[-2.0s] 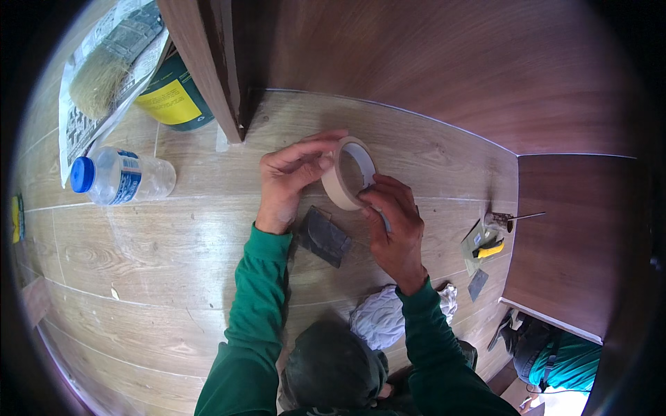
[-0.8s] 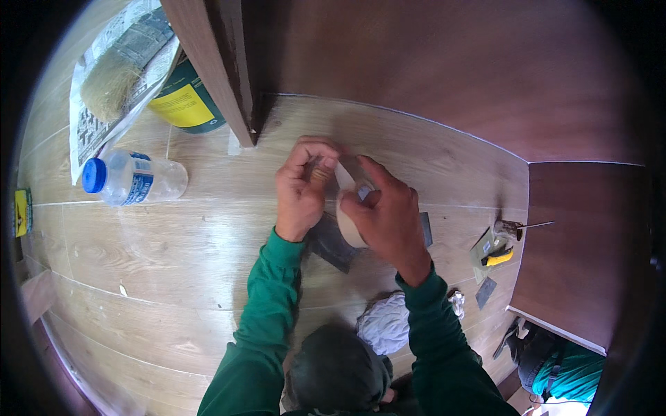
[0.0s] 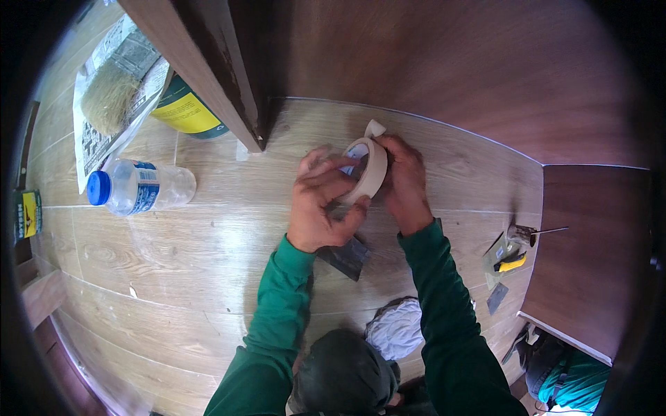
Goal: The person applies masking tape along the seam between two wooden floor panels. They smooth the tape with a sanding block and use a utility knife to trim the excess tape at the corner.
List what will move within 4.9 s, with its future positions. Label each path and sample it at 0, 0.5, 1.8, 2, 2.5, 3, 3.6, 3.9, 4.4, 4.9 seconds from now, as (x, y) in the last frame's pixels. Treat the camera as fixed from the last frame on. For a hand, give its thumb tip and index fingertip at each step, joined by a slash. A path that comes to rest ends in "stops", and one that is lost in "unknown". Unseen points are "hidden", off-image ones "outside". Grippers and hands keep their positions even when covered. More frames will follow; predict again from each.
roll of beige masking tape: (363, 172) (322, 185) (265, 236) (270, 240) (289, 270) (287, 267) (292, 269) (287, 254) (287, 244) (298, 268)
left hand: (361, 198)/(359, 188) (302, 206)/(317, 196) (249, 257)/(271, 248) (253, 260)/(273, 255) (296, 281)/(302, 280) (297, 275)/(305, 276) (293, 276)/(301, 273) (242, 253)/(271, 260) (235, 252)/(260, 253) (289, 285)/(306, 275)
right hand: (381, 136)/(370, 137) (344, 134)/(344, 139) (284, 124)/(295, 121) (289, 124)/(303, 116) (305, 170)/(299, 156) (291, 169)/(271, 149) (307, 173)/(290, 150) (449, 274)/(449, 260) (422, 265)/(459, 237) (418, 256)/(467, 221)

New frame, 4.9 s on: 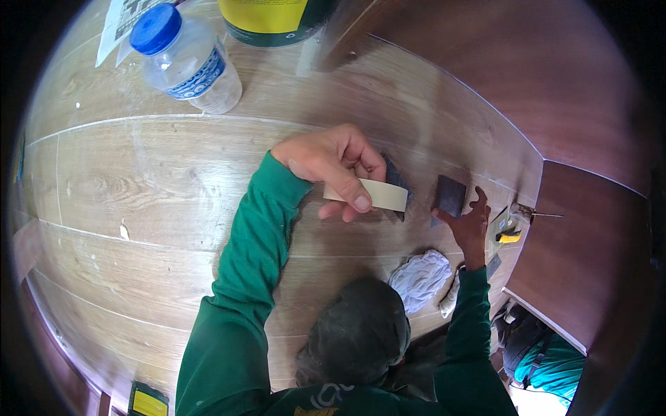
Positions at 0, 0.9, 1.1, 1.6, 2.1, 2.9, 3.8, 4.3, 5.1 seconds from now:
flat gray metal scraper blade: (450, 198) (346, 107) (336, 97) (332, 95) (328, 88) (330, 85) (328, 88) (339, 82) (340, 77)
left hand: (362, 211)/(372, 204) (354, 223)/(365, 211) (359, 224)/(366, 213) (362, 225)/(371, 214) (363, 226)/(372, 215) (360, 223)/(374, 211) stops
right hand: (435, 212)/(483, 187) (367, 135)/(354, 104) (355, 119)/(354, 102) (358, 109)/(353, 95) (351, 105)/(349, 94) (351, 102)/(348, 89) (353, 108)/(350, 95) (361, 97)/(348, 82) (356, 83)/(347, 68)

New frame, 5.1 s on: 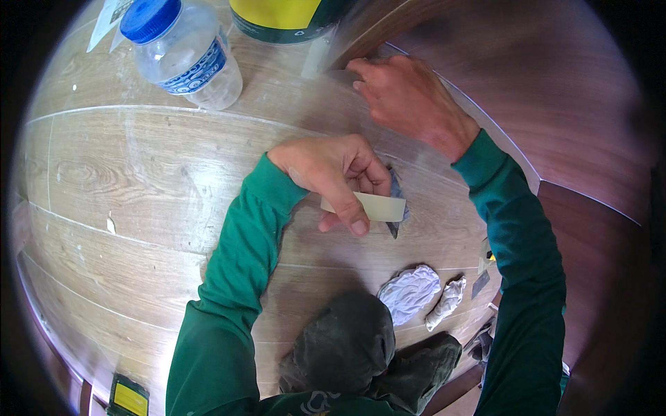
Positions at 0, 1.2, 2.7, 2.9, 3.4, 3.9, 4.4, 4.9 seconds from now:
roll of beige masking tape: (368, 207) (364, 221) (370, 214) (368, 211) stops
flat gray metal scraper blade: (348, 81) (335, 104) (349, 88) (363, 92) (353, 96) (342, 104) (357, 115) (347, 115)
right hand: (363, 89)/(355, 72) (357, 124)/(355, 105) (371, 95)/(363, 86) (385, 99)/(375, 83) (368, 101)/(361, 85) (359, 103)/(351, 87) (365, 105)/(362, 100) (356, 103)/(361, 97)

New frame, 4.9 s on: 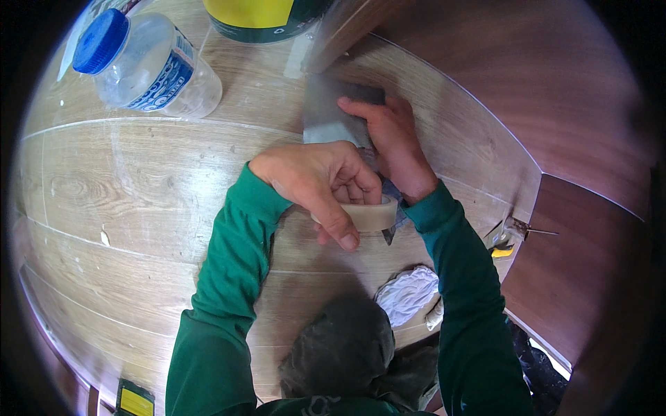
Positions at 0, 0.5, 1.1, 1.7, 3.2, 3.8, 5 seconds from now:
flat gray metal scraper blade: (338, 114) (348, 106) (325, 92) (330, 96) (354, 99) (343, 93) (337, 120)
left hand: (353, 250)/(368, 229) (353, 253)/(362, 233) (358, 258)/(366, 238) (363, 258)/(368, 239) (359, 253)/(382, 232) (362, 256)/(383, 233) (360, 257)/(378, 238)
right hand: (347, 102)/(352, 95) (360, 116)/(367, 105) (355, 119)/(347, 100) (358, 94)/(347, 76) (387, 97)/(376, 79) (376, 96)/(363, 82) (347, 106)/(348, 104)

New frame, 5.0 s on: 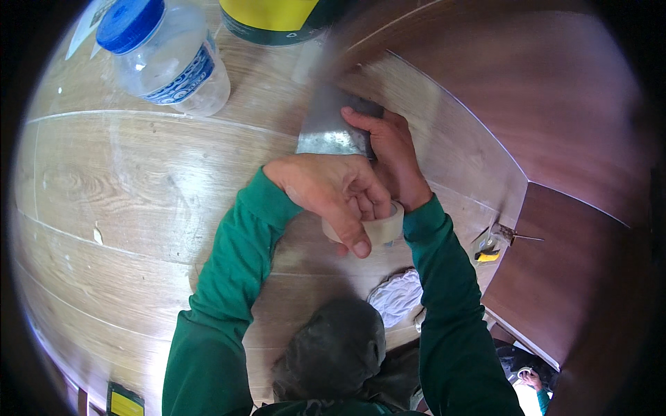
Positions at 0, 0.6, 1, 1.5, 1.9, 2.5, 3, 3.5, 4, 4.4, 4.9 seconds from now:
roll of beige masking tape: (368, 227) (359, 237) (357, 240) (357, 239) (360, 239) (361, 238) (357, 239) (358, 238) (404, 201) (402, 159) (398, 179)
flat gray metal scraper blade: (336, 126) (309, 120) (310, 118) (313, 120) (356, 131) (344, 102) (337, 129) (346, 97) (435, 245) (414, 251) (414, 251)
left hand: (362, 258)/(378, 240) (342, 265)/(369, 236) (342, 264)/(370, 236) (340, 263)/(372, 232) (340, 262)/(368, 233) (337, 260)/(362, 234) (345, 261)/(373, 233) (350, 258)/(376, 235) (365, 221)/(397, 193) (366, 195)/(386, 168) (357, 207)/(385, 186)
right hand: (348, 112)/(347, 111) (333, 117)/(330, 122) (336, 118)/(333, 121) (341, 122)/(334, 125) (389, 124)/(374, 127) (367, 93)/(375, 77) (360, 130)/(363, 115) (365, 112)/(361, 105) (446, 235)/(452, 224) (440, 156)/(411, 157) (421, 135)/(397, 131)

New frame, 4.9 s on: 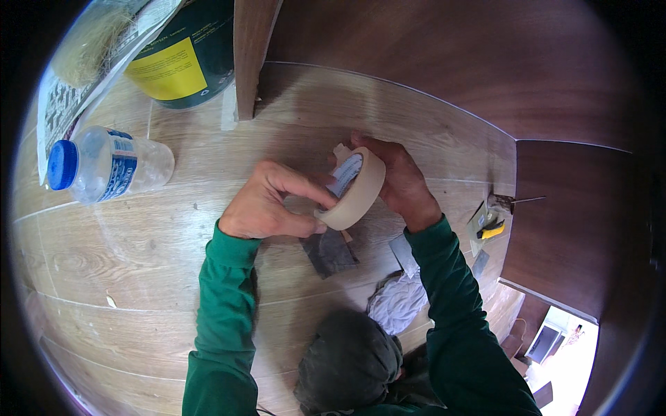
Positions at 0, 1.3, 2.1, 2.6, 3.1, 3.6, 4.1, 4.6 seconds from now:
roll of beige masking tape: (350, 188) (334, 189) (301, 198) (273, 220) (247, 217) (247, 217) (255, 214) (254, 215)
left hand: (314, 228)/(333, 200) (304, 224)/(325, 194) (281, 241)/(302, 198) (255, 257)/(277, 223) (222, 253)/(245, 214) (226, 251)/(248, 214) (243, 246)/(255, 213) (240, 248)/(254, 213)
right hand: (362, 136)/(341, 140) (382, 119)/(368, 115) (286, 96)/(287, 86) (281, 72)/(283, 69) (270, 79)/(273, 77) (267, 81)/(270, 74) (272, 74)/(276, 68) (271, 71)/(275, 68)

